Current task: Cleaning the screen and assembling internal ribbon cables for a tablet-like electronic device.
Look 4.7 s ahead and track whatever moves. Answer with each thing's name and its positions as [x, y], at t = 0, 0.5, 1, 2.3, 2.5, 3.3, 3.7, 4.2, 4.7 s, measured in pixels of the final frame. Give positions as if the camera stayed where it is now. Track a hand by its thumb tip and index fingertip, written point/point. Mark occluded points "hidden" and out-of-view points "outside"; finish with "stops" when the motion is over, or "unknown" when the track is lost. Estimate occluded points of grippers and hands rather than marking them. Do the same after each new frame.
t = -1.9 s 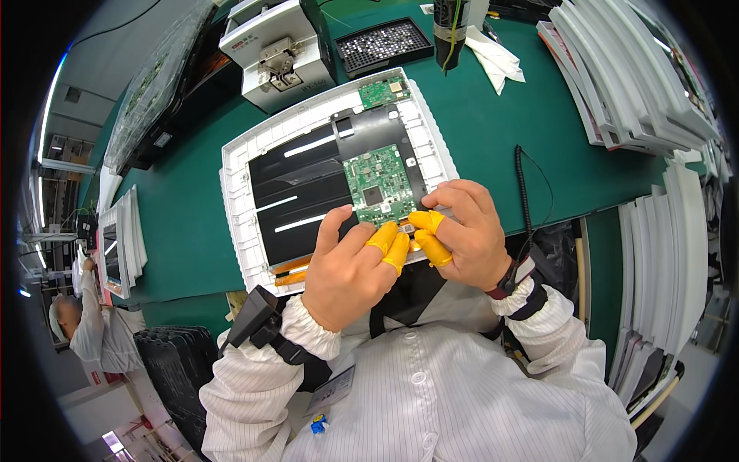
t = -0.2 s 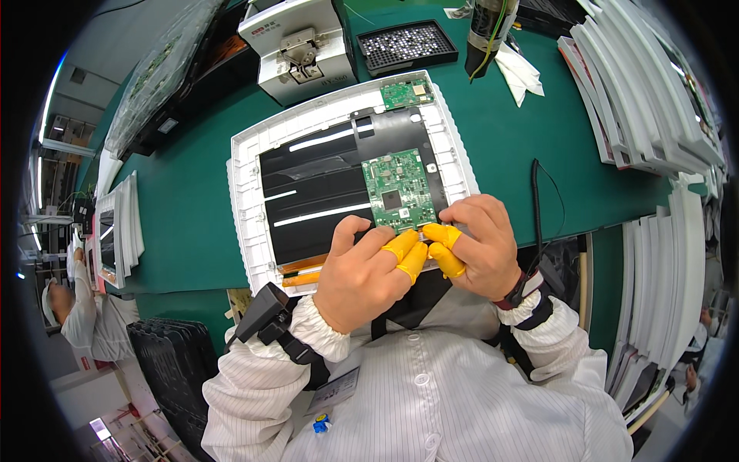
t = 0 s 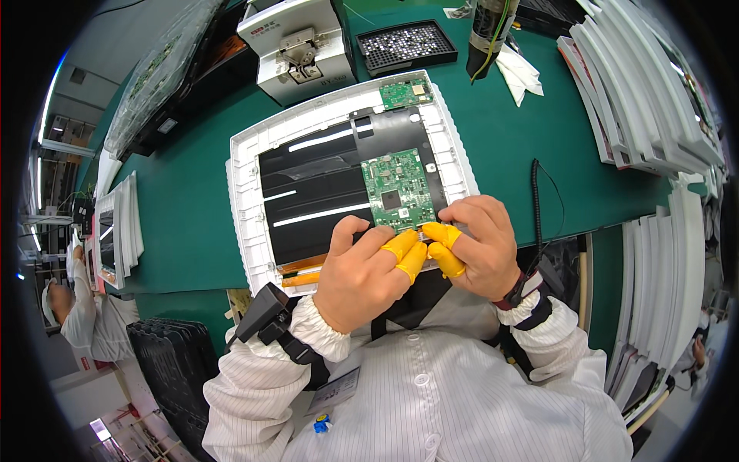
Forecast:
left hand: [404, 265]/[400, 263] [408, 267]/[406, 263] [402, 265]/[403, 258] [399, 277]/[399, 267] [405, 270]/[408, 260] [391, 269]/[400, 249] [396, 265]/[402, 244] [403, 255]/[408, 234] [412, 252]/[410, 236]

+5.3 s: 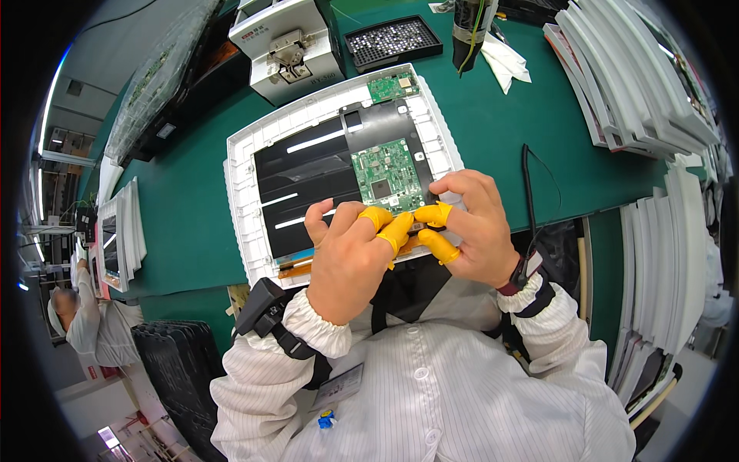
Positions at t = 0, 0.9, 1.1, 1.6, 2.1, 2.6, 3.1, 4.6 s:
left hand: [391, 243]/[398, 225] [393, 247]/[392, 237] [392, 244]/[388, 234] [389, 248]/[384, 242] [387, 249]/[392, 233] [390, 250]/[394, 233] [390, 253]/[389, 242] [389, 252]/[393, 241]

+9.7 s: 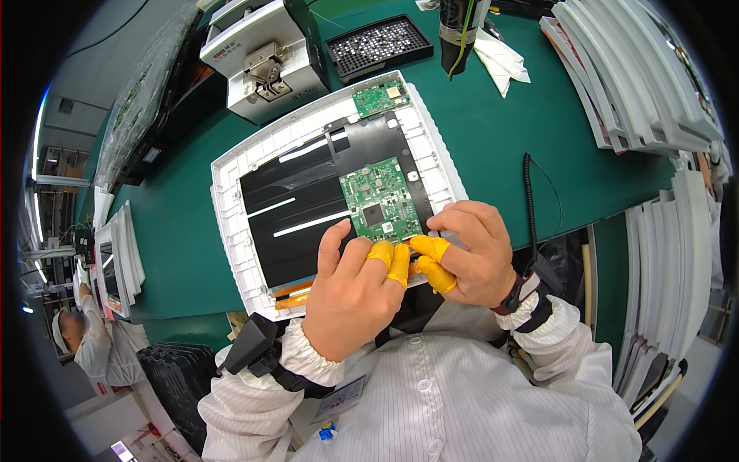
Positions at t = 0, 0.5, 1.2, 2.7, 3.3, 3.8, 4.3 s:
left hand: [390, 279]/[384, 277] [385, 276]/[391, 260] [385, 275]/[386, 264] [393, 267]/[394, 249] [391, 255]/[395, 242] [380, 263]/[386, 247] [385, 274]/[379, 265]
right hand: [429, 261]/[437, 250] [427, 264]/[439, 255] [426, 263]/[438, 255] [428, 262]/[435, 249] [429, 252]/[440, 243] [429, 247]/[441, 237] [431, 246]/[429, 232]

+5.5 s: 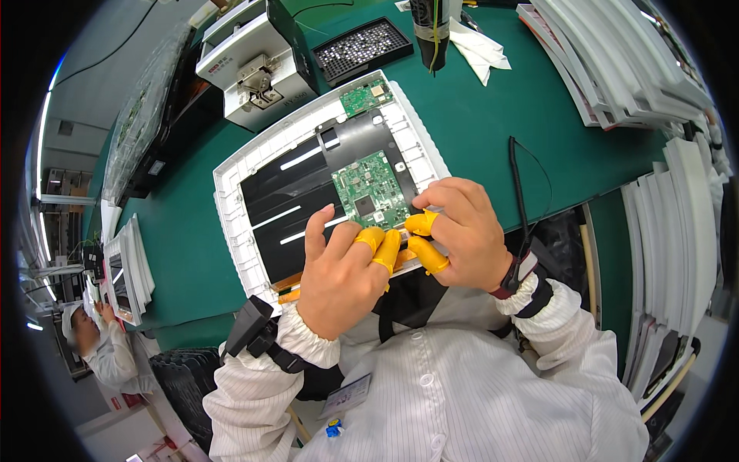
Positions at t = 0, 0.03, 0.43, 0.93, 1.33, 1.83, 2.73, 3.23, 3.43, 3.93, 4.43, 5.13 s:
left hand: [385, 259]/[385, 247] [385, 260]/[385, 246] [381, 258]/[387, 242] [379, 262]/[387, 246] [382, 265]/[385, 252] [379, 267]/[384, 255] [380, 259]/[376, 246] [380, 256]/[382, 244] [380, 256]/[383, 243] [378, 263]/[374, 261] stops

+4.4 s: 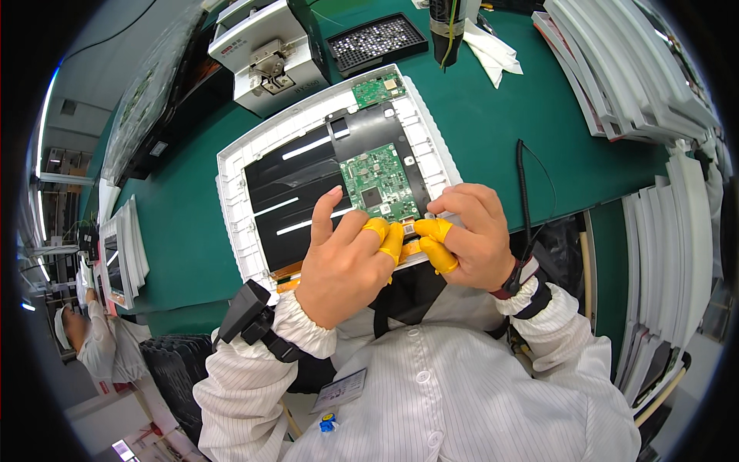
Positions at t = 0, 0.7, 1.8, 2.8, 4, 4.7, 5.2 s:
left hand: [384, 255]/[376, 259] [386, 255]/[381, 258] [393, 253]/[381, 256] [391, 251]/[393, 244] [388, 252]/[383, 257] [380, 249]/[393, 236] [373, 244]/[389, 225]
right hand: [431, 244]/[440, 233] [427, 248]/[443, 239] [432, 251]/[444, 245] [444, 229]/[437, 208] [436, 238]/[427, 223] [460, 227]/[445, 213] [452, 224]/[442, 204]

